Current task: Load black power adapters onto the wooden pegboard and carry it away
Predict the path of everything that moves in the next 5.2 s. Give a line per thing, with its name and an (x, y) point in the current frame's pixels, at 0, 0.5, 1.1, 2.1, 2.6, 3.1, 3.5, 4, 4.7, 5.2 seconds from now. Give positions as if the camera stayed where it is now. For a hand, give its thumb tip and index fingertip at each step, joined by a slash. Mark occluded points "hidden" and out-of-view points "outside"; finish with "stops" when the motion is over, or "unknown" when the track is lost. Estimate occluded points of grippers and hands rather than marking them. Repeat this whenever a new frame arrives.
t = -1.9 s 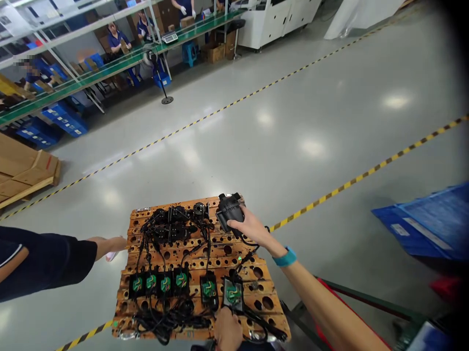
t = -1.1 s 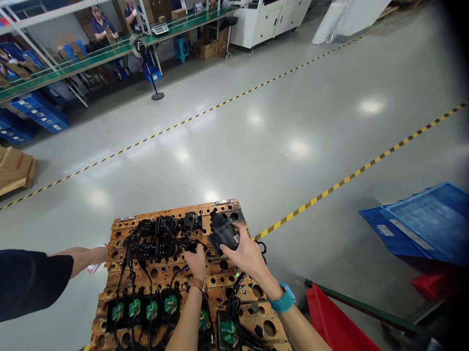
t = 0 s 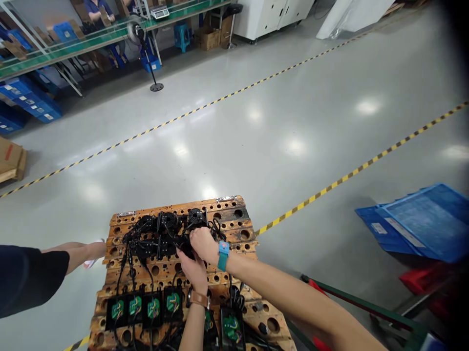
black round adapter housing with cable: (191, 246) (195, 244) (202, 241) (199, 245) (199, 241) stops
black adapter box with green circuit board: (232, 326) (232, 326) (232, 326) (232, 326) (232, 326) (218, 322) (219, 302) (215, 297) (207, 302) (202, 302)
black adapter box with green circuit board: (207, 320) (207, 320) (207, 320) (207, 320) (201, 322) (195, 323) (194, 319) (185, 305) stops
left hand: (193, 248)/(180, 243) (195, 248)/(184, 246) (208, 246)/(212, 231) (197, 265)/(198, 257) (220, 339)/(207, 299) (201, 334)/(208, 299) (202, 321)/(209, 299) (187, 328)/(194, 285) (188, 319)/(199, 278) (179, 320)/(191, 281)
right hand: (199, 246)/(196, 242) (227, 231)/(225, 221) (232, 249)/(231, 249) (205, 265)/(203, 257) (225, 276)/(227, 254) (226, 344)/(213, 302) (221, 315)/(215, 279) (217, 314)/(210, 276) (211, 316)/(205, 282) (203, 316)/(198, 282)

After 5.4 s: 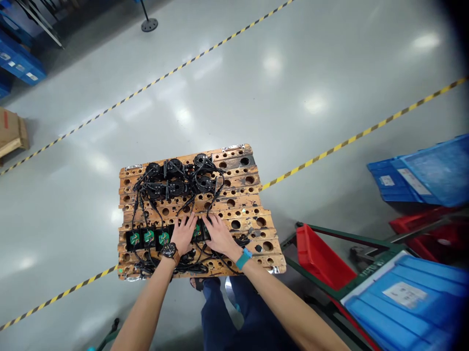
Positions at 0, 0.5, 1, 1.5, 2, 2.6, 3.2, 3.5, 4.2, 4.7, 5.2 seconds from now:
left hand: (187, 242)/(196, 217) (210, 233)/(207, 215) (211, 232)/(206, 215) (206, 233)/(207, 215) (206, 233)/(207, 215) (207, 234)/(206, 216) (210, 184)/(209, 174) (205, 180)/(204, 173) (197, 184)/(192, 173) (207, 189)/(198, 175) (207, 191)/(198, 176)
right hand: (208, 240)/(204, 217) (241, 241)/(228, 223) (247, 272)/(251, 256) (252, 273)/(254, 276) (257, 261)/(257, 254) (262, 258)/(251, 238) (220, 172)/(214, 168) (218, 176)/(217, 171) (207, 195)/(209, 183) (212, 194)/(214, 181) (213, 197)/(215, 187)

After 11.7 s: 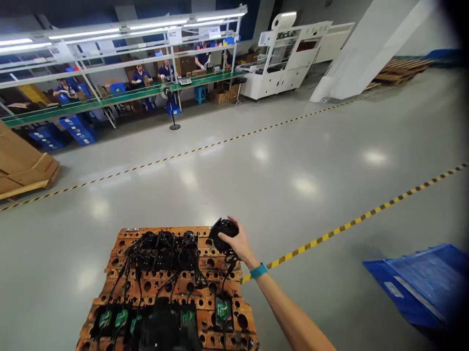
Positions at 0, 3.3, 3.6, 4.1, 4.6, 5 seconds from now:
black round adapter housing with cable: (224, 234) (214, 237) stops
black adapter box with green circuit board: hidden hidden (222, 317) (223, 326) (215, 332) (214, 321)
black adapter box with green circuit board: (224, 311) (224, 311) (224, 311) (224, 311) (225, 310) (237, 321)
right hand: (221, 233)/(229, 217) (223, 270)/(215, 256) (214, 269)/(207, 256) (222, 266)/(223, 248) (236, 312)/(236, 314) (249, 324)/(247, 327)

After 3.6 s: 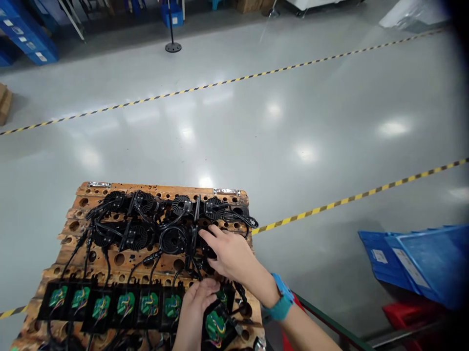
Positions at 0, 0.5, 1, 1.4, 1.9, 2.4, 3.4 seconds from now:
black adapter box with green circuit board: (217, 325) (215, 321) (203, 327) (202, 311) (207, 302) stops
black adapter box with green circuit board: (218, 292) (218, 292) (218, 293) (233, 307) (232, 308) (228, 306) (238, 334)
left hand: (206, 279)/(214, 283) (217, 325)/(208, 294) (210, 336)/(195, 303) (215, 319)/(189, 295) (198, 347)/(191, 315) outside outside
right hand: (212, 254)/(201, 234) (228, 257)/(232, 227) (235, 303)/(233, 301) (251, 318)/(247, 317) (216, 307)/(244, 293) (209, 299)/(238, 288) outside

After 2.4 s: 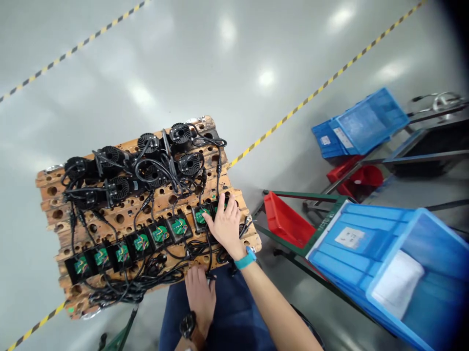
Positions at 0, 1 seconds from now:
black adapter box with green circuit board: (220, 209) (228, 216)
left hand: (209, 275)/(206, 270) (200, 281)/(201, 268)
right hand: (205, 212)/(223, 194) (250, 235)/(256, 218)

